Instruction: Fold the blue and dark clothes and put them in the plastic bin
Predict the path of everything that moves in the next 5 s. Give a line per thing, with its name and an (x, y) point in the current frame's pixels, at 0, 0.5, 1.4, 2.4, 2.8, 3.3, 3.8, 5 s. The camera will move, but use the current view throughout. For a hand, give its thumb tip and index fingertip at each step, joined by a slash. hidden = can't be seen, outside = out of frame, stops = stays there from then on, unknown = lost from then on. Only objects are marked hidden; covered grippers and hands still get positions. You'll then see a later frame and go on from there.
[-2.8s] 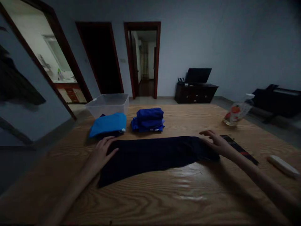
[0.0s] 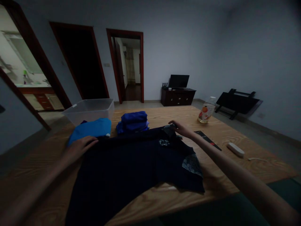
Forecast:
dark navy T-shirt: (136, 163) (139, 163) (140, 169) (146, 159) (145, 160) (146, 159) (148, 160) (165, 168)
left hand: (98, 142)/(98, 142) (97, 145)/(98, 145) (71, 182)/(79, 177) (102, 158)/(97, 157) (104, 172)/(103, 163) (90, 188)/(92, 187) (99, 204)/(105, 203) unknown
right hand: (171, 128)/(169, 124) (170, 133)/(164, 131) (194, 150)/(193, 150) (185, 135)/(185, 137) (184, 151)/(180, 145) (192, 149)/(184, 147) unknown

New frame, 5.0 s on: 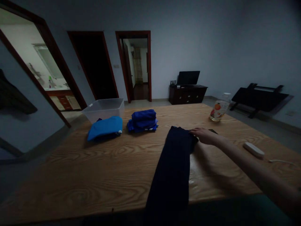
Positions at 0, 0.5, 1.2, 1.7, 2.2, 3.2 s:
dark navy T-shirt: (174, 164) (179, 165) (174, 154) (174, 169) (170, 162) (176, 163)
right hand: (196, 133)/(188, 132) (182, 135)/(182, 131) (184, 106)/(182, 104) (183, 152)/(177, 150) (174, 194)/(170, 182) (188, 154)/(182, 151)

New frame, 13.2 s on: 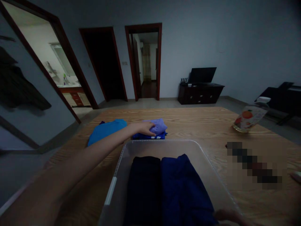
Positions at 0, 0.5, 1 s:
lavender garment: (155, 126) (152, 117) hidden
left hand: (154, 134)/(156, 127) (147, 115)/(147, 112) unknown

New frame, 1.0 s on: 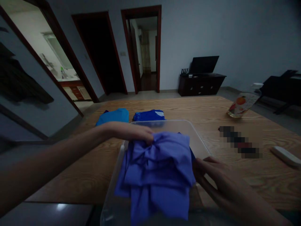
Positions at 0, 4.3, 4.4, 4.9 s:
blue garment with white panel: (149, 116) (182, 154) (180, 163) (173, 173)
right hand: (197, 172)/(192, 177) (178, 125)/(178, 127) (177, 147)/(168, 144) (186, 181)/(175, 145)

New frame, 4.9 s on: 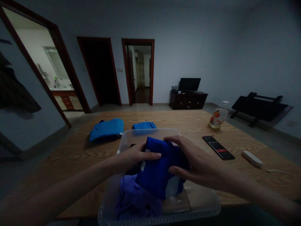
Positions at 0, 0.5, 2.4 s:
blue garment with white panel: (162, 168) (166, 165) (175, 198)
left hand: (163, 156)/(165, 147) (156, 158)/(144, 130) (166, 199)/(163, 181)
right hand: (171, 169)/(163, 143) (172, 148)/(168, 141) (178, 179)/(177, 182)

